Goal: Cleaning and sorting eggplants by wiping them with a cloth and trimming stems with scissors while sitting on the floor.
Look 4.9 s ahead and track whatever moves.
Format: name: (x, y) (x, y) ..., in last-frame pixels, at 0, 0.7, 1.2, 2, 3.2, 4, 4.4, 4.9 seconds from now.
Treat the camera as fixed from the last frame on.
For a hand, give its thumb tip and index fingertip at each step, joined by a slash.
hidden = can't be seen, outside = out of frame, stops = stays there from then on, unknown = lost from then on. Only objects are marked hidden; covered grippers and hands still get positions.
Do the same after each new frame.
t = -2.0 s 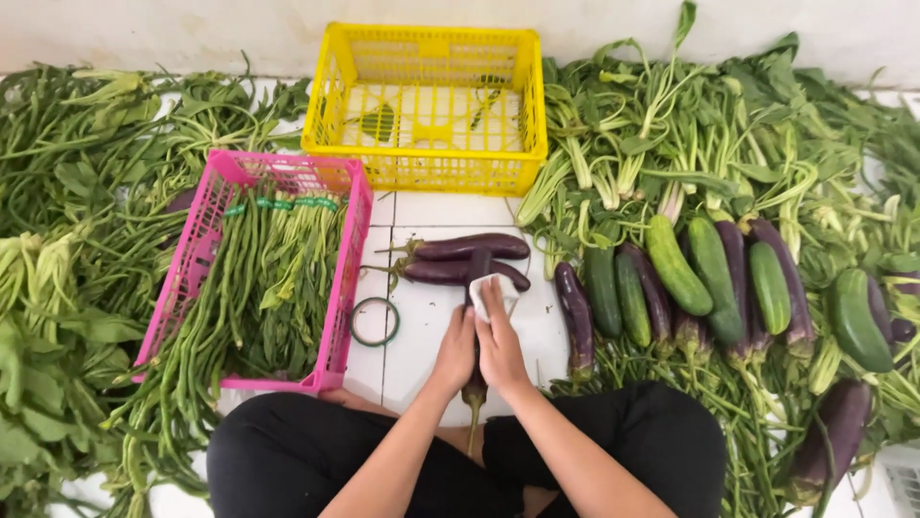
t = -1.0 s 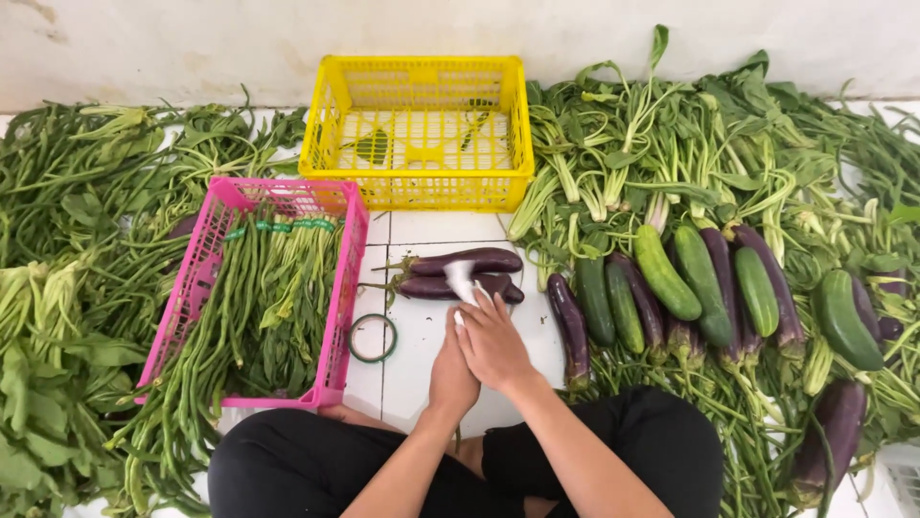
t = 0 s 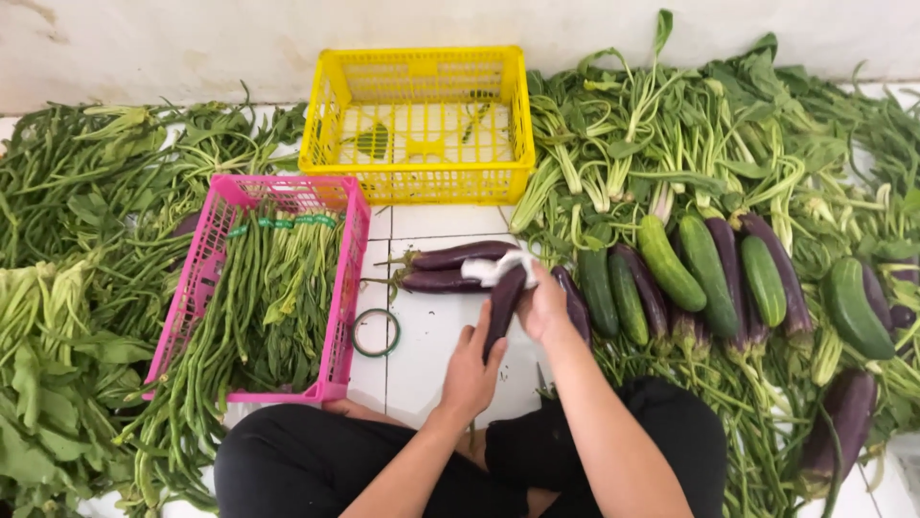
slender dark purple eggplant: (500, 317) (480, 323) (443, 304) (460, 326) (425, 315) (487, 301) (492, 268) (502, 130)
white cloth: (499, 269) (499, 293) (455, 331) (464, 318) (515, 346) (515, 382) stops
left hand: (504, 341)/(486, 303) (485, 318)/(478, 301) (473, 308)/(475, 299) (445, 315)/(466, 319) (402, 307)/(439, 333) (472, 320)/(471, 291) (471, 316)/(482, 315) (489, 357)/(486, 372)
right hand: (536, 260)/(524, 257) (488, 299)/(488, 289) (478, 299)/(476, 284) (479, 330)/(474, 323) (498, 318)/(515, 302) (475, 311)/(487, 295) (475, 280)/(485, 264) (497, 150)/(516, 120)

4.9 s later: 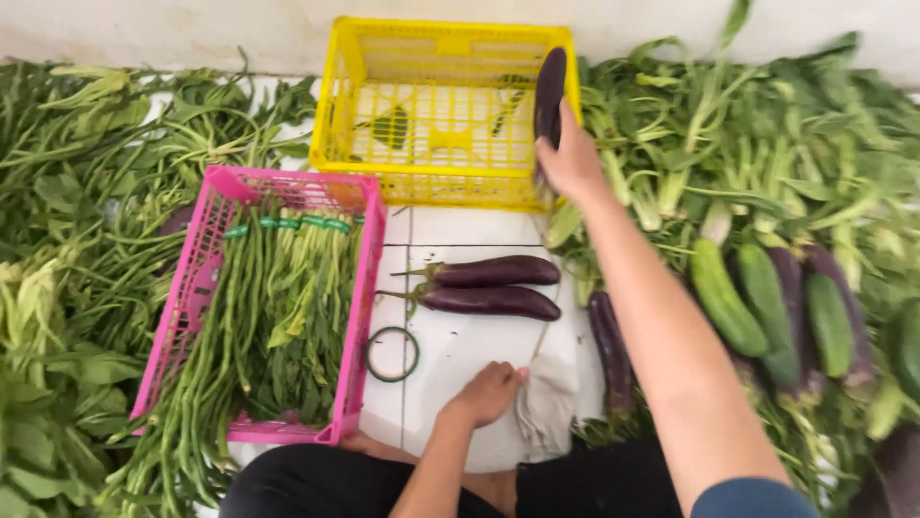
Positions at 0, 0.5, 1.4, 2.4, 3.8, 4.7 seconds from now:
slender dark purple eggplant: (548, 118) (541, 109) (543, 113) (579, 142) stops
thick purple eggplant with long stem: (489, 301) (489, 301) (489, 301) (489, 301) (502, 287) (498, 288)
white cloth: (546, 406) (546, 406) (546, 406) (546, 406) (549, 382) (541, 375)
green tape roll: (391, 354) (391, 354) (391, 354) (391, 354) (391, 354) (414, 380)
left hand: (521, 374)/(514, 385) (537, 382)/(520, 397) (537, 384)/(522, 396) (493, 370)/(500, 350) (495, 305)/(499, 274) (507, 305)/(498, 271)
right hand: (539, 142)/(563, 105) (540, 134)/(539, 122) (544, 144)/(541, 122) (579, 334)/(565, 329) (541, 372)/(556, 339) (545, 356)/(551, 337)

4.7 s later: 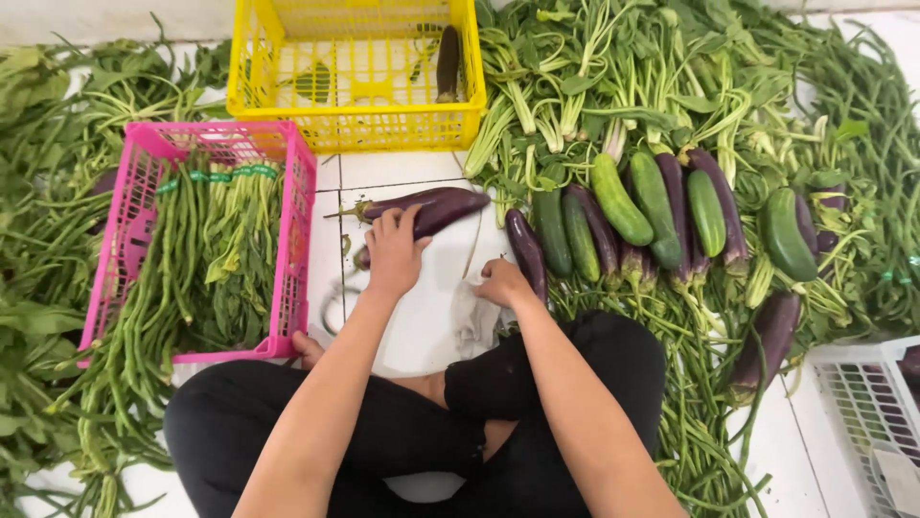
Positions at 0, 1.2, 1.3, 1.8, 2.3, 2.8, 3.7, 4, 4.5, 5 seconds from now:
thick purple eggplant with long stem: (421, 226) (442, 270) (433, 265) (432, 272) (422, 264) (421, 266) (437, 272) (415, 261) (405, 252) (434, 259)
white cloth: (476, 309) (450, 220) (442, 224) (447, 210) (424, 252) (432, 257) (452, 207) (414, 279) (411, 262) (443, 245)
green tape roll: (345, 311) (373, 329) stops
left hand: (429, 239)/(417, 208) (436, 263)/(429, 241) (423, 254)/(422, 235) (429, 261)/(429, 238) (414, 258)/(409, 244) (416, 259)/(411, 245) (428, 272)/(431, 246) (399, 268)/(407, 254) (395, 258)/(397, 240) (428, 260)/(426, 239)
right hand: (478, 292)/(485, 276) (442, 249)/(440, 216) (435, 256)/(430, 223) (434, 238)/(440, 204) (420, 287)/(420, 246) (431, 285)/(430, 247) (442, 235)/(448, 201) (425, 323)/(412, 278) (413, 299)/(403, 254) (433, 272)/(439, 230)

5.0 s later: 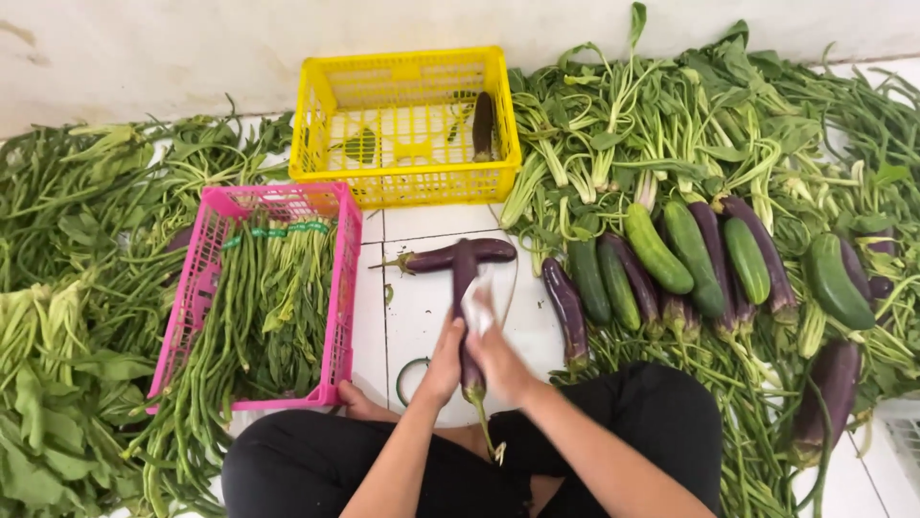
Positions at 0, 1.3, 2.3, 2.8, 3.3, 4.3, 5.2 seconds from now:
thick purple eggplant with long stem: (469, 317) (473, 330) (497, 346) (474, 334) (483, 334) (493, 310) (473, 338)
white cloth: (479, 305) (502, 311) (520, 270) (487, 278) (509, 287) (494, 279) (483, 281)
left hand: (463, 319)/(460, 297) (452, 326)/(479, 352) (486, 347)/(496, 330) (481, 348)/(456, 306) (490, 350)/(466, 313) (500, 341)/(471, 310) (458, 327)/(486, 335)
right hand: (469, 331)/(473, 289) (500, 288)/(492, 279) (546, 278)/(539, 275) (475, 307)/(460, 284) (485, 305)/(486, 291) (528, 278)/(514, 275) (475, 319)/(472, 291)

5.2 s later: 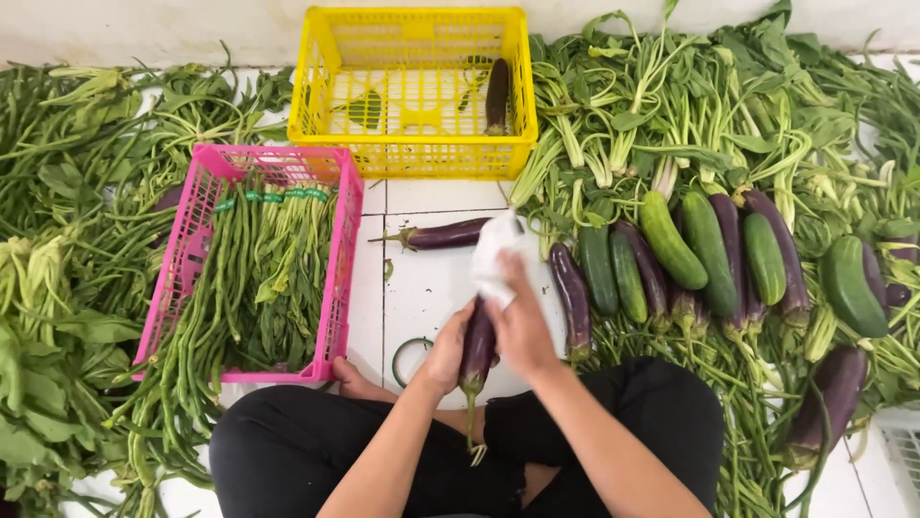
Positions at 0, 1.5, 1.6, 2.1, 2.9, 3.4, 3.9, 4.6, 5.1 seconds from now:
thick purple eggplant with long stem: (483, 314) (482, 302) (476, 304) (477, 311) (463, 295) (473, 298) (480, 308) (479, 297) (516, 317)
white cloth: (499, 256) (497, 228) (488, 236) (492, 237) (466, 294) (497, 267) (492, 253) (507, 273) (525, 240)
left hand: (468, 302)/(496, 311) (473, 299)/(467, 276) (466, 302)/(461, 280) (467, 305)/(468, 284) (451, 298)/(456, 277) (463, 296)/(463, 279) (477, 299)/(471, 285) (457, 302)/(488, 311) (492, 317)/(513, 322)
right hand: (487, 295)/(486, 266) (487, 261)/(492, 221) (481, 268)/(476, 233) (482, 271)/(486, 231) (466, 335)/(458, 289) (483, 291)/(483, 301) (478, 288)/(473, 252) (503, 284)/(500, 303) (567, 233)/(547, 230)

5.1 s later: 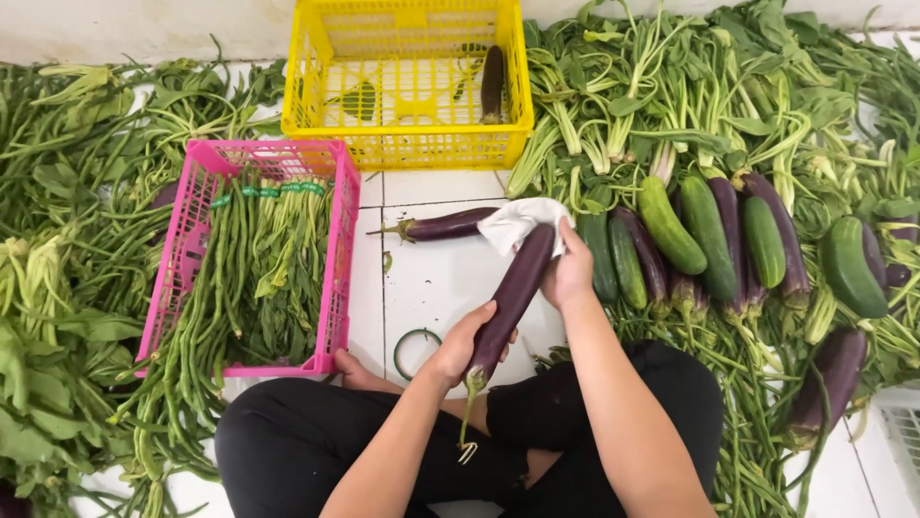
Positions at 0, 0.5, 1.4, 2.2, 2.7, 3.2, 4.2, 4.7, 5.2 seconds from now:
thick purple eggplant with long stem: (513, 301) (485, 285) (501, 291) (462, 270) (434, 260) (449, 272) (457, 270) (484, 198) (474, 71)
white cloth: (522, 224) (469, 264) (533, 229) (488, 290) (445, 286) (443, 273) (538, 306) stops
left hand: (489, 301)/(510, 306) (491, 307)/(483, 292) (506, 315)/(480, 271) (461, 278)/(453, 264) (433, 267)/(425, 261) (418, 276)/(443, 278) (464, 278)/(447, 262) (463, 277)/(483, 265) (490, 295)/(505, 289)
right hand: (563, 216)/(543, 214) (480, 299)/(459, 280) (557, 226)/(546, 224) (474, 298)/(476, 269) (454, 332)/(442, 289) (446, 313)/(430, 278) (456, 301)/(480, 260) (481, 235)/(488, 187) (472, 95)/(483, 66)

